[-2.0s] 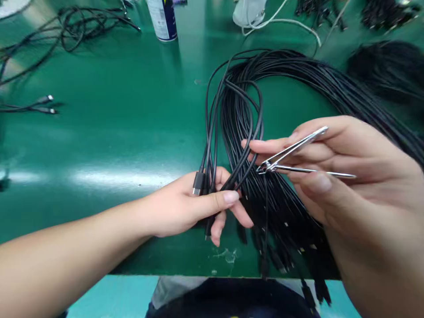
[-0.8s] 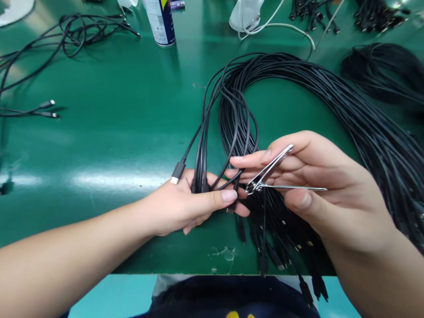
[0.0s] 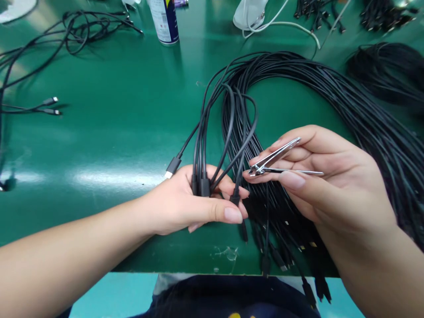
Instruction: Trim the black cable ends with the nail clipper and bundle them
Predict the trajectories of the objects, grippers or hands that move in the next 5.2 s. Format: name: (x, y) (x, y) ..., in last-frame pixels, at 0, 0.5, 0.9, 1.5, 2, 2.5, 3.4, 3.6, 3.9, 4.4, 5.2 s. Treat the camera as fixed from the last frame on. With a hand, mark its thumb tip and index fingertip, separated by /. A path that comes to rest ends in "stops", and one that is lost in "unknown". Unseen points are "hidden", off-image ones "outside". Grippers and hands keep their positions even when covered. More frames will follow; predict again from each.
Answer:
silver nail clipper: (278, 163) (272, 176) (271, 177) (269, 177) (272, 174) (263, 183) (261, 182) (260, 182) (266, 179) (270, 183) (309, 213)
small bunch of black USB cables: (217, 146) (218, 146) (218, 144) (218, 145) (218, 144) (214, 142) (213, 141) (213, 140) (212, 141) (217, 147) (226, 160)
left hand: (252, 217)/(230, 197) (249, 205)/(231, 195) (247, 203)/(230, 195) (247, 201)/(229, 196) (248, 202)/(233, 195) (249, 213)/(220, 193) (246, 205)/(210, 190) (248, 203)/(210, 190) (251, 203)/(212, 189) (250, 226)/(224, 205) (258, 217)/(252, 224)
right hand: (275, 176)/(277, 153) (265, 189)/(282, 170) (260, 193)/(283, 175) (257, 191)/(276, 173) (261, 187)/(272, 167) (250, 198)/(269, 176) (243, 196)/(262, 176) (243, 196)/(261, 176) (250, 192)/(266, 170) (255, 208)/(271, 175) (293, 230)/(291, 209)

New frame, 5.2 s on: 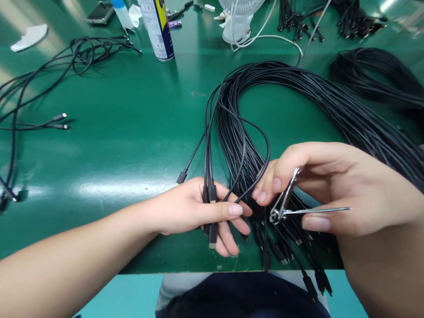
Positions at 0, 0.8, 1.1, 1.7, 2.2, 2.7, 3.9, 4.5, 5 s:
silver nail clipper: (295, 201) (299, 160) (260, 176) (258, 177) (257, 176) (261, 166) (261, 166) (294, 164) (295, 162)
small bunch of black USB cables: (222, 161) (216, 151) (213, 149) (213, 148) (213, 149) (213, 148) (216, 148) (214, 147) (211, 156)
left hand: (253, 210)/(250, 220) (252, 204)/(223, 194) (251, 198)/(221, 190) (247, 195)/(218, 191) (245, 195)/(220, 191) (245, 193)/(234, 195) (243, 186)/(240, 199) (247, 185)/(240, 199) (237, 185)/(250, 196)
right hand: (284, 219)/(279, 199) (275, 174)/(291, 146) (246, 191)/(259, 169) (245, 193)/(257, 169) (243, 190)/(253, 177) (253, 175)/(255, 159) (249, 177)/(260, 167) (282, 175)/(290, 155) (274, 171)/(284, 160)

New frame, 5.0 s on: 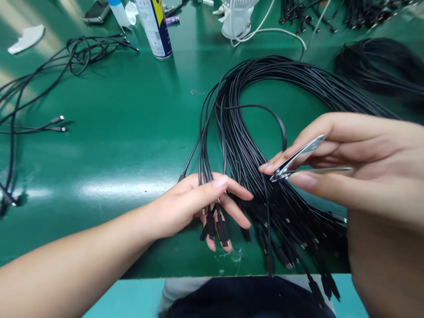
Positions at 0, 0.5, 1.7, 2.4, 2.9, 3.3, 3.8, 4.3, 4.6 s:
silver nail clipper: (301, 163) (300, 163) (247, 158) (280, 166) (263, 178) (262, 179) (264, 179) (276, 167) (275, 170)
small bunch of black USB cables: (211, 157) (215, 167) (213, 165) (204, 147) (201, 149) stops
left hand: (238, 188)/(253, 198) (229, 222)/(267, 219) (252, 234)/(257, 225) (245, 199)/(221, 193) (246, 197)/(224, 197) (246, 197)/(225, 197) (246, 197)/(225, 197) (243, 200)/(226, 196) (248, 208)/(226, 196)
right hand: (278, 173)/(289, 161) (289, 181)/(281, 172) (238, 172)/(243, 156) (263, 178)/(271, 157) (245, 190)/(256, 176) (246, 192)/(256, 178) (246, 190)/(254, 178) (257, 176)/(269, 164) (255, 181)/(264, 167)

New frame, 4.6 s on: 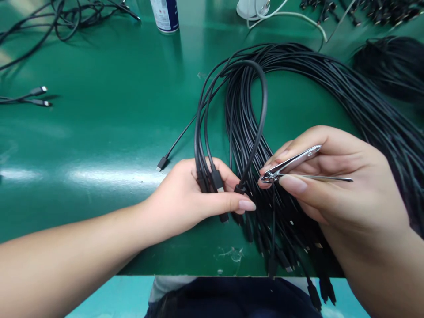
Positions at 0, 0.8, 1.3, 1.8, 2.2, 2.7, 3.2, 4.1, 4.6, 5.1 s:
silver nail clipper: (297, 170) (287, 171) (286, 172) (285, 172) (300, 161) (288, 171) (287, 173) (287, 174) (323, 160) (313, 170)
small bunch of black USB cables: (207, 140) (215, 140) (214, 139) (215, 140) (212, 140) (214, 139) (214, 141) (215, 141) (212, 141) (214, 148)
left hand: (257, 209)/(232, 193) (252, 195)/(250, 198) (255, 198)/(249, 199) (251, 193)/(246, 198) (251, 191)/(246, 194) (256, 193)/(248, 198) (251, 195)/(253, 199) (253, 198)/(252, 201) (254, 200)/(247, 194) (264, 214)/(247, 202)
right hand: (270, 180)/(283, 165) (261, 182)/(281, 169) (258, 185)/(279, 172) (257, 186)/(270, 169) (280, 175)/(286, 156) (259, 185)/(272, 167) (256, 188)/(277, 173) (258, 184)/(275, 175) (304, 171)/(297, 158) (283, 177)/(290, 171)

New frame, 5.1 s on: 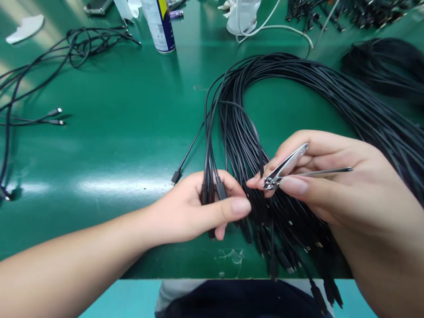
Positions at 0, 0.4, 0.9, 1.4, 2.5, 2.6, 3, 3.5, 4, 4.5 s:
silver nail clipper: (295, 170) (275, 200) (288, 169) (271, 171) (270, 173) (278, 166) (284, 173) (280, 174) (284, 171) (287, 170)
small bunch of black USB cables: (209, 155) (208, 148) (205, 149) (205, 150) (206, 150) (206, 150) (202, 149) (203, 150) (211, 156) (218, 168)
left hand: (257, 213)/(243, 204) (240, 179)/(243, 170) (253, 192)/(231, 189) (256, 195)/(237, 194) (250, 193)/(236, 195) (248, 192)/(236, 194) (249, 205)/(223, 187) (248, 197)/(227, 184) (251, 200)/(221, 212) (256, 247)/(255, 246)
right hand: (270, 177)/(276, 171) (261, 217)/(274, 213) (269, 188)/(271, 172) (249, 184)/(258, 171) (245, 183)/(256, 177) (253, 178)/(262, 169) (255, 185)/(263, 171) (252, 182)/(260, 172) (255, 187)/(264, 171) (258, 183)/(268, 169)

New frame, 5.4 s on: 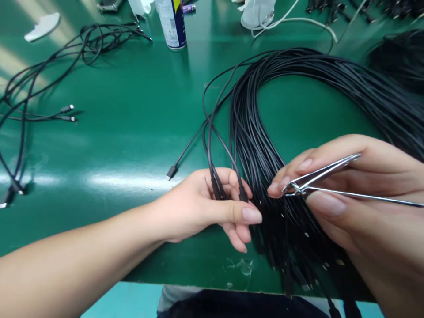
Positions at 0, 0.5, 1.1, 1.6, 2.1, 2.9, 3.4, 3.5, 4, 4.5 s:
silver nail clipper: (331, 181) (300, 191) (299, 196) (297, 195) (317, 187) (277, 202) (274, 201) (275, 201) (296, 187) (278, 200)
left hand: (265, 220)/(253, 201) (265, 221)/(251, 211) (267, 224)/(252, 211) (272, 227)/(251, 209) (264, 223)/(244, 206) (266, 223)/(226, 205) (262, 217)/(226, 207) (261, 217)/(226, 207) (265, 221)/(228, 206) (267, 225)/(228, 207)
right hand: (295, 195)/(302, 177) (271, 204)/(282, 188) (263, 206)/(276, 191) (265, 205)/(273, 195) (274, 190)/(284, 182) (247, 209)/(253, 197) (247, 206)/(253, 195) (245, 204)/(250, 194) (259, 198)/(270, 190) (252, 215)/(257, 200)

